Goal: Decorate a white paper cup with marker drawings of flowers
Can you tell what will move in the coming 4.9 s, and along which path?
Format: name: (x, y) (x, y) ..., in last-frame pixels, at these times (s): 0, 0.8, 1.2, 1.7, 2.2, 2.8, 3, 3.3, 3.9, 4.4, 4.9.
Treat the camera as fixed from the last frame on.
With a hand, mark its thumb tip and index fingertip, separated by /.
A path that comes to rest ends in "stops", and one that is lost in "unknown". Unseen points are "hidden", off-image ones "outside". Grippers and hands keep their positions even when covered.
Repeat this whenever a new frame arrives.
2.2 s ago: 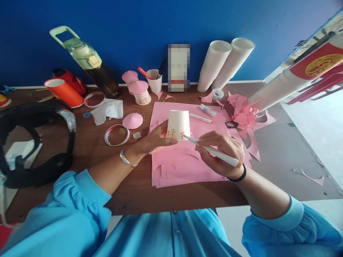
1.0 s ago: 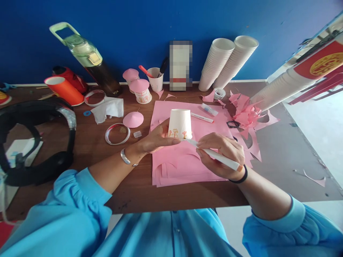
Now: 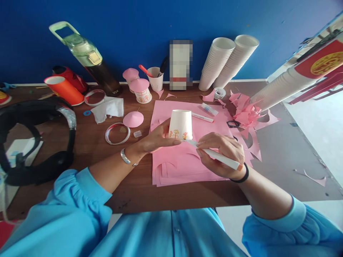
white paper cup with flower drawings: (181, 125) (181, 126) (184, 129) stops
white marker with orange tip: (213, 154) (212, 127) (206, 128) (212, 125) (210, 126) (208, 126) (207, 127) (209, 127) (208, 130) (209, 127) (210, 126)
left hand: (182, 143)/(185, 123) (178, 143)/(188, 123) (182, 150)/(190, 121) (182, 146)/(192, 124) (179, 148)/(192, 131) (183, 150)/(191, 122) (183, 148)/(190, 122) (181, 149)/(191, 126) (183, 153)/(191, 130) (181, 151)/(192, 124) (180, 144)/(191, 130)
right hand: (198, 147)/(198, 150) (186, 149)/(202, 119) (185, 146)/(194, 122) (186, 145)/(200, 118) (185, 149)/(199, 118) (185, 145)/(197, 118) (185, 145)/(197, 118) (185, 148)/(199, 119) (184, 149)/(196, 124) (185, 146)/(198, 120) (186, 147)/(199, 119)

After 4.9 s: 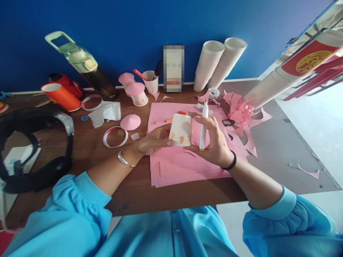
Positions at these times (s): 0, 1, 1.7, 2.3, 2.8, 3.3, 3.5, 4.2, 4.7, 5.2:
white paper cup with flower drawings: (181, 130) (180, 131) (175, 122) (173, 121) (176, 126) (178, 129) (178, 129) (174, 125) (174, 125) (175, 129)
white marker with orange tip: (204, 126) (201, 126) (201, 122) (196, 123) (201, 126) (201, 127) (200, 127) (214, 135) (219, 151) (206, 162)
left hand: (175, 145)/(187, 130) (178, 149)/(184, 121) (175, 139)/(176, 117) (173, 136)/(175, 117) (174, 142)/(179, 119) (176, 148)/(182, 121) (177, 149)/(182, 121) (180, 146)/(179, 116) (180, 144)/(178, 116) (184, 148)/(176, 107)
right hand: (182, 147)/(192, 119) (181, 145)/(188, 119) (184, 138)/(192, 113) (192, 134)/(188, 120) (183, 141)/(190, 124) (183, 144)/(190, 124) (183, 145)/(188, 125) (202, 141)/(200, 122) (204, 148)/(198, 133) (189, 150)/(190, 152)

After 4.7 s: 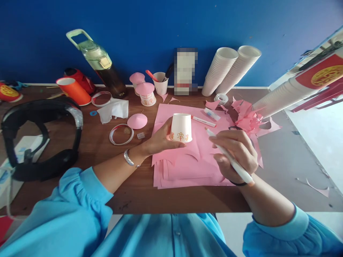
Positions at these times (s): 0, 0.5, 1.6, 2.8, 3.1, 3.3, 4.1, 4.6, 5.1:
white marker with orange tip: (229, 158) (213, 168) (206, 169) (206, 169) (206, 169) (206, 169) (209, 130) (210, 125) (207, 121)
left hand: (186, 147)/(185, 118) (191, 152)/(184, 110) (193, 153)/(187, 115) (193, 154)/(188, 115) (193, 154)/(188, 115) (193, 154)/(188, 116) (183, 147)/(184, 114) (185, 149)/(180, 111) (171, 118)/(171, 113)
right hand: (213, 154)/(209, 138) (196, 154)/(197, 156) (190, 153)/(190, 155) (191, 154)/(190, 155) (190, 155)/(190, 155) (191, 155)/(189, 156) (203, 135)/(203, 116) (198, 134)/(204, 113) (207, 125)/(201, 115)

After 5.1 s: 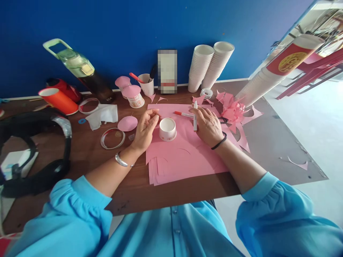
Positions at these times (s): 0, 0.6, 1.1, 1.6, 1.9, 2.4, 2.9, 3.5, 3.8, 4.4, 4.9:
white marker with orange tip: (195, 116) (201, 121) (198, 128) (206, 128) (207, 131) (200, 123) (191, 112) (187, 114) (196, 112) (190, 119) (191, 115)
white marker with red tip: (186, 114) (185, 111) (183, 112) (192, 109) (190, 114) (191, 109) (203, 97) (213, 96) (224, 88) (210, 98) (217, 89)
red marker cap: (178, 113) (176, 108) (171, 108) (174, 103) (164, 100) hidden hidden (186, 129) (169, 117) hidden hidden
left hand: (158, 117)/(159, 112) (162, 118)/(158, 111) (180, 125)/(179, 127) (179, 107)/(170, 106) (166, 90)/(165, 100) (219, 141)/(199, 140) (204, 125)/(193, 128) (194, 131)/(192, 128) (175, 119)/(177, 101) (169, 117)/(175, 96) (183, 119)/(187, 100)
right hand: (195, 120)/(189, 111) (196, 118)/(190, 117) (197, 124)/(188, 123) (203, 124)/(194, 121) (205, 125)/(195, 125) (199, 124)/(191, 113) (201, 113)/(191, 113) (196, 121)/(189, 116) (209, 113)/(202, 111) (201, 119)/(194, 119) (206, 113)/(199, 112)

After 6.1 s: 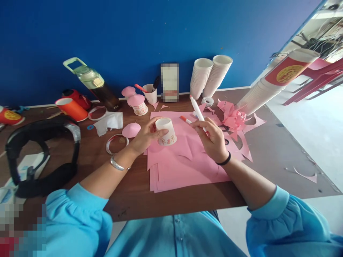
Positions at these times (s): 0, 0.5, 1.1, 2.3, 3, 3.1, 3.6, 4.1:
white paper cup with flower drawings: (166, 131) (168, 132) (169, 134) (172, 139) stops
white marker with red tip: (198, 112) (202, 134) (203, 147) (202, 165) (190, 164) stops
left hand: (169, 130)/(167, 122) (166, 122)/(173, 125) (169, 125)/(174, 128) (177, 129)/(174, 128) (180, 132)/(175, 128) stops
right hand: (198, 127)/(191, 127) (197, 137)/(192, 129) (198, 155)/(194, 144) (186, 158)/(195, 166) (179, 158)/(181, 160) stops

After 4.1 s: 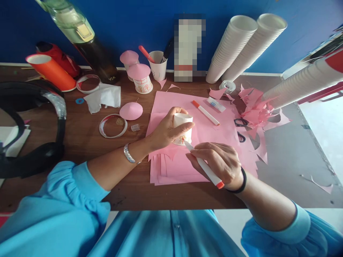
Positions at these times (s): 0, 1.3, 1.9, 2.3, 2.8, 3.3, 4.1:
left hand: (195, 122)/(186, 116) (196, 125)/(186, 116) (180, 115)/(185, 110) (185, 126)/(185, 110) (184, 127)/(186, 113) stops

